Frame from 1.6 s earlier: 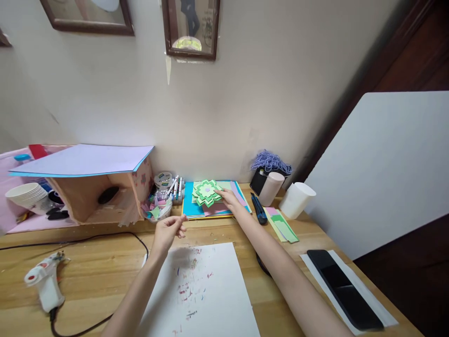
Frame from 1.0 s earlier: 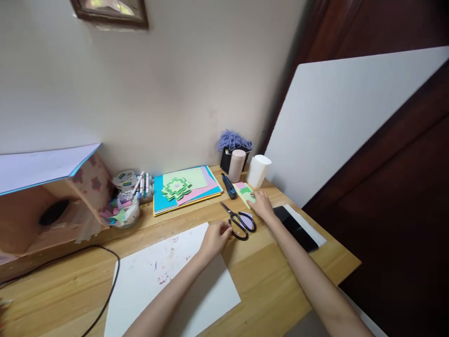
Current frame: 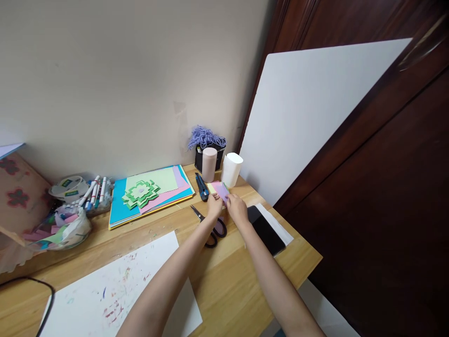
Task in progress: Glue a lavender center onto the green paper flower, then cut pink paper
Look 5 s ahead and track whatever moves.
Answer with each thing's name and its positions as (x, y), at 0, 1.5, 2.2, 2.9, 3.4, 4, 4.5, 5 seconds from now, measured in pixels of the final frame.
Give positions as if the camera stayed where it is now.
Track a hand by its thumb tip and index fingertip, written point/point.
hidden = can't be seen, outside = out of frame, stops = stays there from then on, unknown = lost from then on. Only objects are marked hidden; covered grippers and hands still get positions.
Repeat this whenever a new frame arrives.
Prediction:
pink paper strip: hidden (220, 185) (217, 197) (130, 279) (128, 287) stops
stack of green and lavender paper scraps: (222, 191) (230, 187) (223, 193) (220, 202) stops
right hand: (228, 199)/(226, 195) (232, 198)/(229, 197) (227, 203)/(224, 198) (205, 224)/(205, 223) (104, 224)/(105, 225) (90, 209)/(88, 205) (96, 193)/(95, 194) (99, 196)/(105, 192)

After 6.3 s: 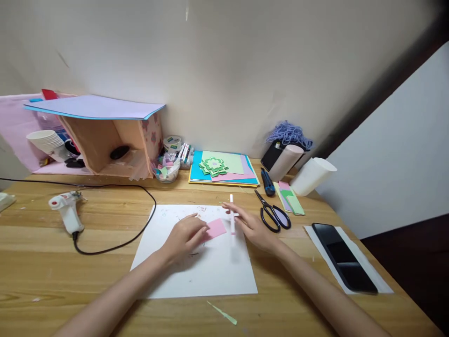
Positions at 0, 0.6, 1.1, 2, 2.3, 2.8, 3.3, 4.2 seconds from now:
pink paper strip: hidden (205, 235) (205, 235) (200, 225) stops
white marker with pink tip: (232, 214) (237, 210) (254, 232) (238, 217) stops
right hand: (235, 218)/(225, 205) (240, 219)/(238, 196) (242, 223)/(234, 218) (218, 217)/(228, 223) (218, 217)/(227, 224) (217, 219)/(226, 225) (220, 220)/(228, 224) (221, 219)/(230, 224)

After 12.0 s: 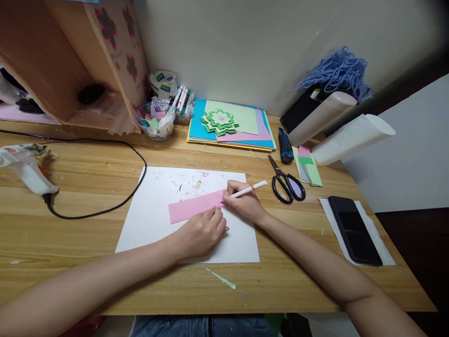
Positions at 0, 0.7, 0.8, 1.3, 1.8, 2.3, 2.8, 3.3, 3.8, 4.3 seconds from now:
right hand: (224, 194)/(234, 199) (225, 194)/(235, 199) (225, 193)/(235, 198) (226, 193)/(235, 198) (228, 194)/(238, 197) (227, 195)/(238, 198) (224, 187)/(232, 191) (225, 193)/(236, 199) stops

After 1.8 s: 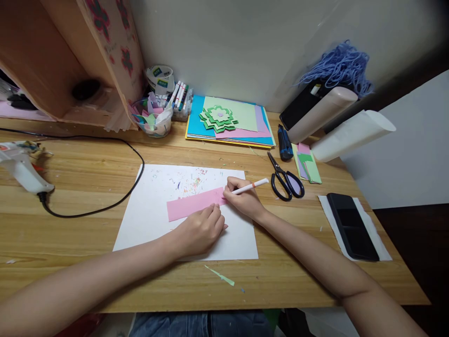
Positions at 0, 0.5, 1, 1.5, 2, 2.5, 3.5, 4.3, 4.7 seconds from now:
right hand: (227, 192)/(236, 195) (225, 192)/(236, 196) (223, 184)/(230, 188) (223, 190)/(235, 197) (221, 193)/(233, 199) (223, 193)/(234, 199) (224, 194)/(236, 197) stops

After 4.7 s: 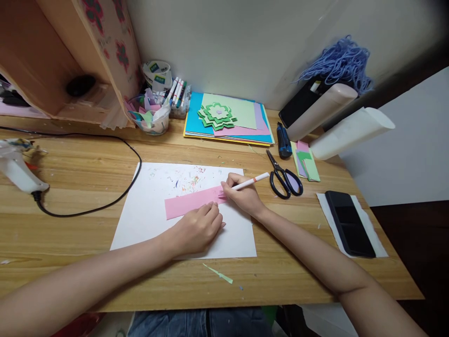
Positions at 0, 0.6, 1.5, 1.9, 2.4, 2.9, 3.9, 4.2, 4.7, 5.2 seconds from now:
pink paper strip: (194, 201) (203, 194) stops
white marker with pink tip: (247, 183) (253, 176) (240, 184) (239, 185) (238, 185) (241, 183) stops
left hand: (222, 226)/(217, 219) (221, 222)/(223, 213) (217, 215)/(215, 209) stops
right hand: (222, 184)/(234, 192) (233, 167)/(233, 169) (219, 180)/(228, 189) (217, 181)/(228, 190) (217, 183)/(228, 191) (220, 182)/(229, 189) stops

